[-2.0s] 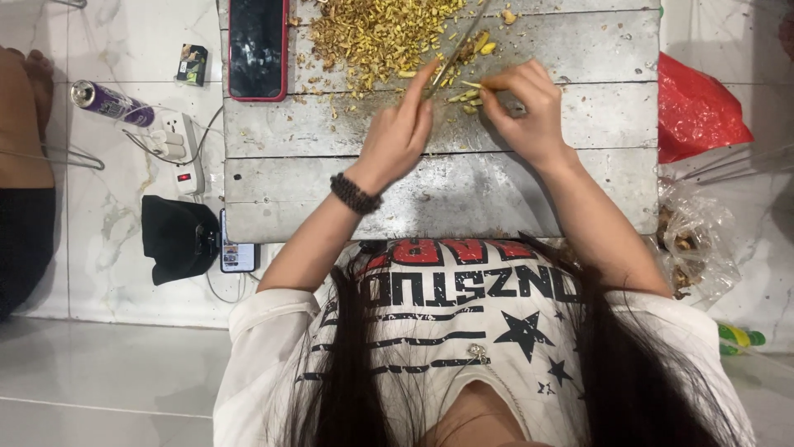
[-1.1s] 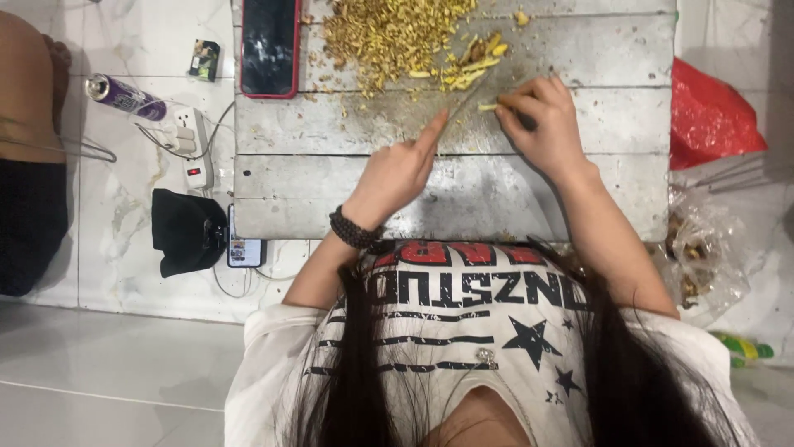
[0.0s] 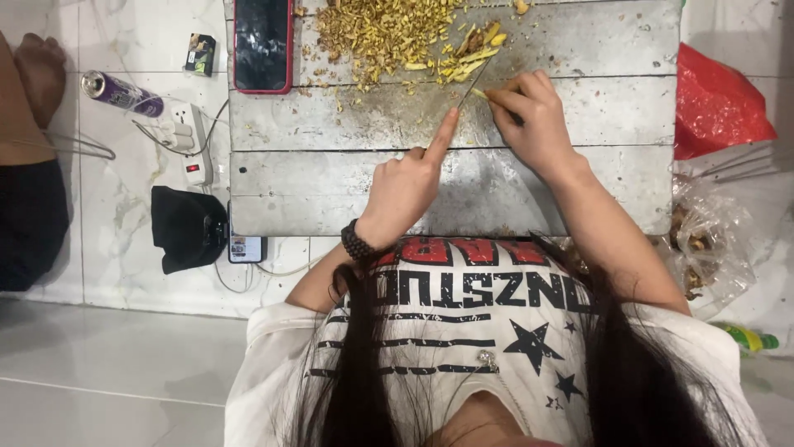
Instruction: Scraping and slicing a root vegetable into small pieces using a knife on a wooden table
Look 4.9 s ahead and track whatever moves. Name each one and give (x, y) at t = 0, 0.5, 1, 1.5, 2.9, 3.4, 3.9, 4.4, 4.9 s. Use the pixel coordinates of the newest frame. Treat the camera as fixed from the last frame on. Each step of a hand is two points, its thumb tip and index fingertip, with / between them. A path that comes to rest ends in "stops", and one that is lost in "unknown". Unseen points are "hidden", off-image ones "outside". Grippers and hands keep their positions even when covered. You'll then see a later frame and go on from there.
knife with yellow handle: (453, 114) (452, 116) (453, 110) (239, 7) (314, 58) (214, 63) (185, 48) (444, 122) (450, 119)
left hand: (418, 169)/(452, 113) (418, 172)/(452, 118) (422, 164)/(452, 115) (294, 72)/(239, 22) (326, 100)/(317, 51) (232, 95)/(213, 54) (218, 87)/(194, 49) (425, 161)/(446, 124) (421, 165)/(449, 122)
right hand: (489, 98)/(485, 91) (489, 95)/(482, 90) (492, 102)/(485, 96) (491, 97)/(483, 94) (491, 98)/(484, 91) (665, 90)/(733, 34) (689, 72)/(762, 18) (493, 113)/(491, 99) (494, 110)/(487, 103)

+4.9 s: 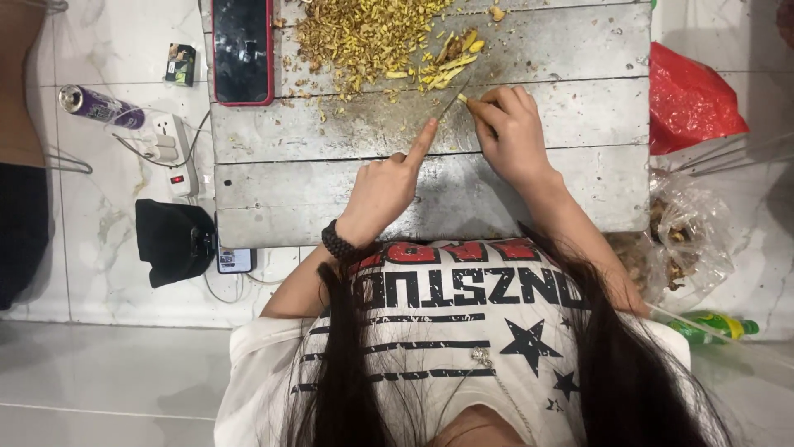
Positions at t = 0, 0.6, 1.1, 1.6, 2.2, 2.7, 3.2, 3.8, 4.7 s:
knife with yellow handle: (433, 123) (435, 116) (439, 120) (442, 118) (445, 120) (448, 123) (448, 123) (450, 123) (456, 119)
left hand: (406, 169)/(432, 126) (395, 163)/(434, 113) (400, 174)/(438, 117) (402, 172)/(440, 115) (404, 175)/(444, 120) (408, 177)/(447, 124) (410, 179)/(449, 123) stops

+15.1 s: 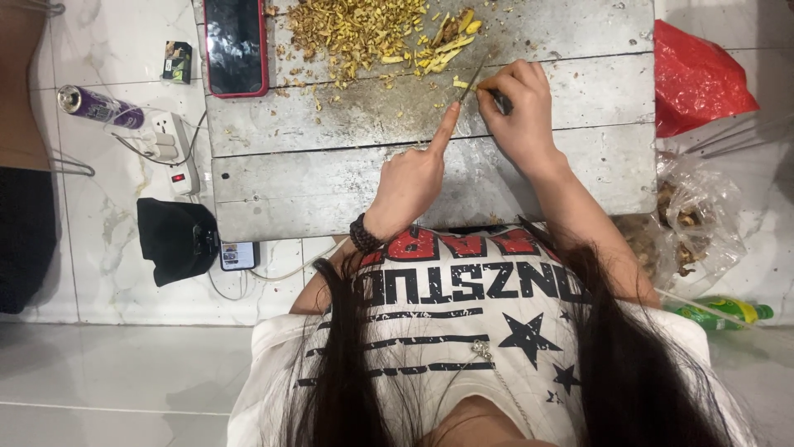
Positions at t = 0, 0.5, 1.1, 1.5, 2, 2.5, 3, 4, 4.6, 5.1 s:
knife with yellow handle: (455, 106) (439, 105) (424, 107) (422, 108) (421, 112) (445, 111) (436, 117) (432, 116) (443, 114) (446, 114)
thin yellow strip of root: (462, 83) (462, 88) (453, 86) (451, 96) (452, 96) (457, 104) (463, 102) stops
left hand: (427, 161)/(455, 106) (434, 147)/(423, 96) (417, 156)/(414, 107) (416, 159)/(420, 108) (416, 164)/(423, 110) (415, 166)/(446, 105) (414, 163)/(436, 115) (412, 165)/(428, 115) (410, 165)/(442, 112) (411, 168)/(445, 114)
right hand: (481, 88)/(480, 87) (473, 96)/(476, 101) (466, 103)/(461, 95) (455, 113)/(448, 95) (457, 114)/(456, 106) (480, 109)/(469, 96) (471, 104)/(476, 101) (472, 94)/(472, 95) (488, 90)/(480, 56) (481, 89)/(468, 68)

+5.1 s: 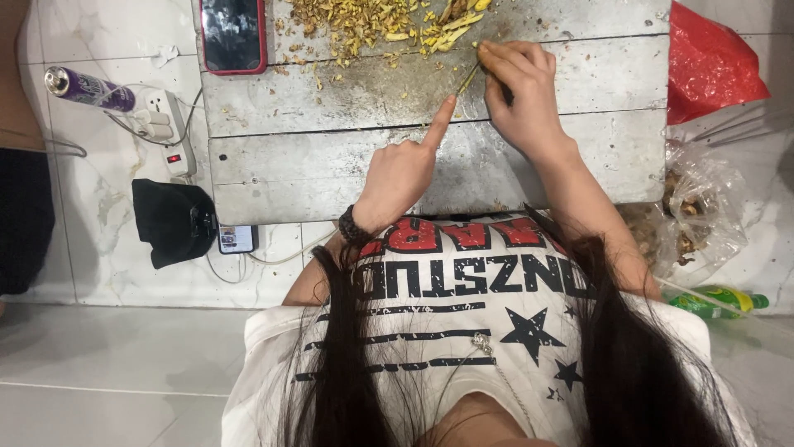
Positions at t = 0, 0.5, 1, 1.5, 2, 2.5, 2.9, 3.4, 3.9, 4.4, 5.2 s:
knife with yellow handle: (452, 99) (457, 103) (451, 99) (458, 92) (458, 85) (459, 87) (452, 105) (463, 85) (441, 108) (446, 84) (442, 66)
thin yellow strip of root: (466, 82) (466, 82) (465, 78) (467, 72) (468, 66) (468, 67) (465, 74) (471, 65) stops
left hand: (414, 156)/(450, 100) (424, 155)/(455, 104) (416, 159)/(449, 104) (426, 146)/(455, 93) (426, 145)/(456, 89) (431, 141)/(456, 88) (421, 160)/(449, 107) (435, 140)/(460, 87) (417, 153)/(432, 105) (442, 138)/(423, 82) (474, 122)/(425, 38)
right hand: (489, 73)/(476, 51) (492, 72)/(477, 46) (466, 92)/(474, 78) (474, 90)/(472, 76) (488, 70)/(486, 72) (470, 87)/(479, 49) (469, 83)/(476, 54) (484, 83)/(483, 61) (495, 79)/(496, 66) (475, 90)/(482, 68) (460, 112)/(466, 88)

